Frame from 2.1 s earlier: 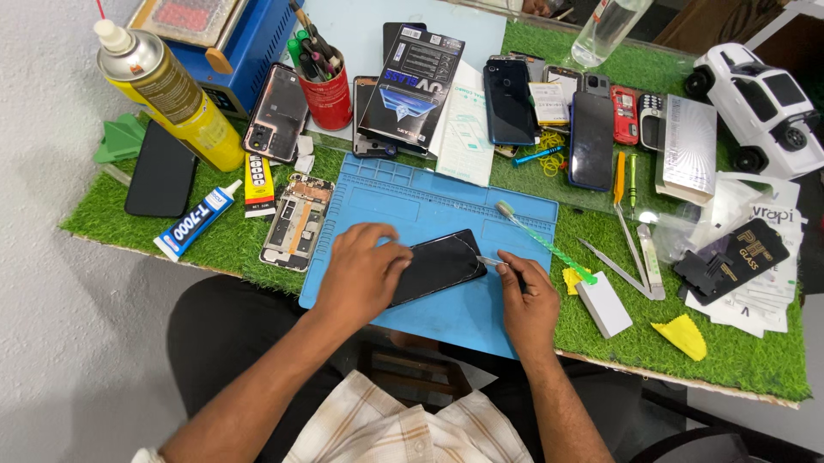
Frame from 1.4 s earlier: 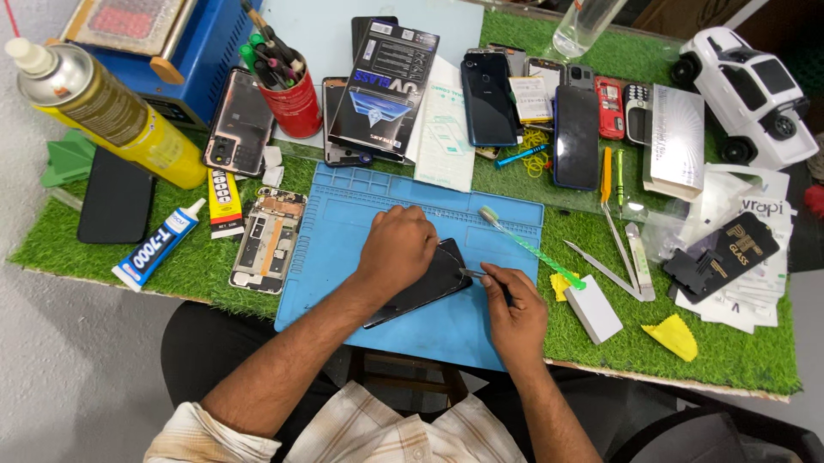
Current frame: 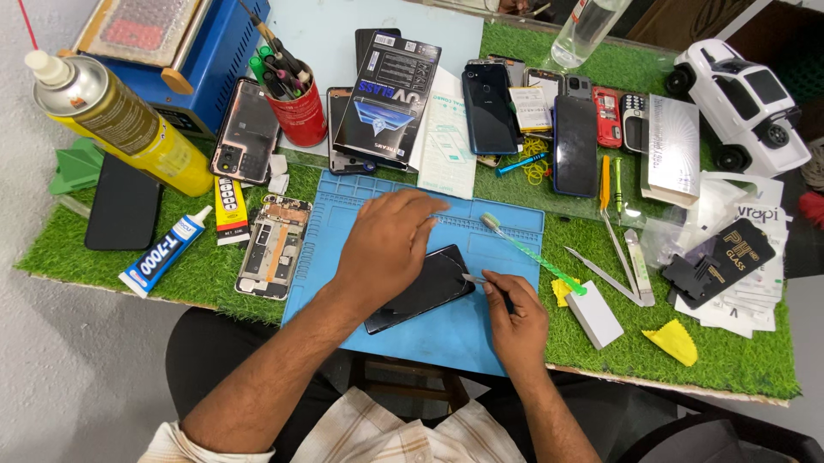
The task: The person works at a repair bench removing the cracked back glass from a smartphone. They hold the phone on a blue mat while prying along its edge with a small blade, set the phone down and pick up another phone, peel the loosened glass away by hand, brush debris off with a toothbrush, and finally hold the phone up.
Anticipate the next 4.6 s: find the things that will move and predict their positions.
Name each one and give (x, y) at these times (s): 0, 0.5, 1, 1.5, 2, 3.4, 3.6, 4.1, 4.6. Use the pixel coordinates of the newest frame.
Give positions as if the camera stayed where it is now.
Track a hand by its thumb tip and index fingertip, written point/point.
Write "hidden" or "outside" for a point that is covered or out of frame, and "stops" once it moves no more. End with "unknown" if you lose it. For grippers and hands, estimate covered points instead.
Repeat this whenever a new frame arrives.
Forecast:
black smartphone with cracked glass: (418, 289) (418, 289) (418, 289) (418, 289) (418, 289) (416, 289) (416, 290) (418, 285) (420, 273)
small metal blade: (475, 279) (473, 281) (471, 282) (469, 283) (479, 283) (471, 283) (471, 283) (485, 273) (497, 267)
left hand: (434, 225)/(440, 211) (514, 278)/(520, 252) (513, 295)/(544, 263) (427, 321)/(433, 316) (464, 297)/(470, 293) (395, 347)/(378, 274) (398, 348)/(383, 273) (403, 337)/(382, 265) (396, 313)/(399, 243)
right hand: (486, 285)/(486, 275) (488, 287)/(487, 274) (494, 294)/(493, 289) (485, 288)/(483, 277) (485, 286)/(481, 274) (481, 290)/(482, 280) (481, 290)/(484, 283) (493, 281)/(492, 274) (503, 272)/(501, 266)

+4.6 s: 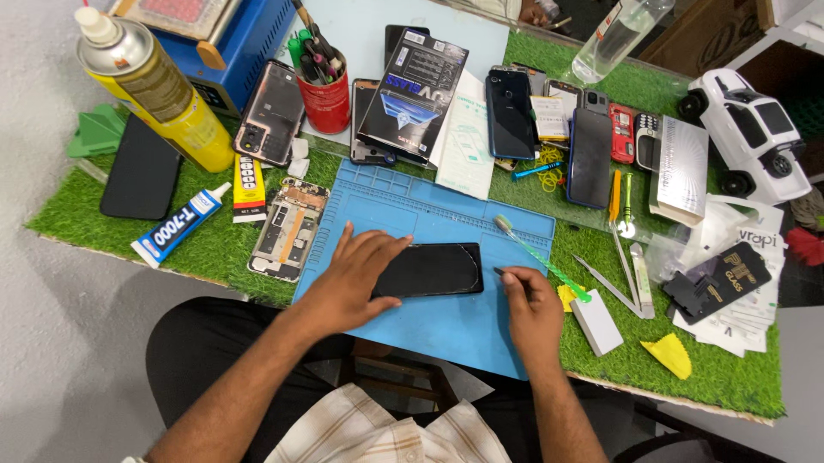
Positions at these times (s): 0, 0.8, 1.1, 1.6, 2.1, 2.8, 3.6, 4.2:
small metal blade: (500, 271) (482, 275) (480, 276) (483, 275) (485, 281) (489, 280) (489, 276) (481, 274)
left hand: (399, 308)/(408, 238) (442, 305)/(427, 249) stops
right hand: (506, 277)/(504, 271) (488, 280)/(490, 278) (488, 279)/(487, 278) (492, 277)/(488, 279) (492, 286)/(495, 284) (497, 276)/(499, 277) (501, 284)/(498, 273) (493, 275)/(489, 270)

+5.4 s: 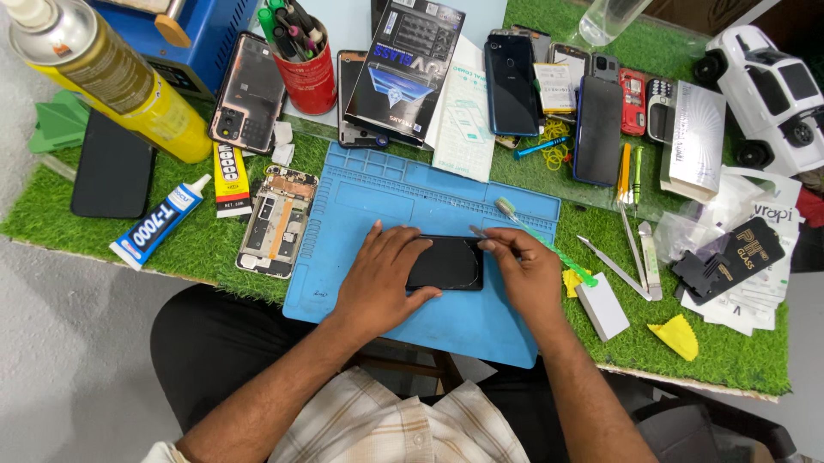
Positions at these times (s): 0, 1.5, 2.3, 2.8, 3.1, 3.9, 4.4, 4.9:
small metal blade: (479, 233) (461, 210) (472, 236) (473, 231) (475, 228) stops
left hand: (438, 296)/(426, 241) (433, 213)/(435, 213) (429, 211)/(419, 210) (380, 246)/(381, 216) (389, 248)/(392, 221) (385, 244)/(389, 228) (357, 229)/(373, 212) (358, 227)/(373, 209)
right hand: (491, 245)/(488, 233) (475, 217)/(475, 214) (486, 243)/(484, 238) (487, 238)/(486, 235) (488, 236)/(487, 230) stops

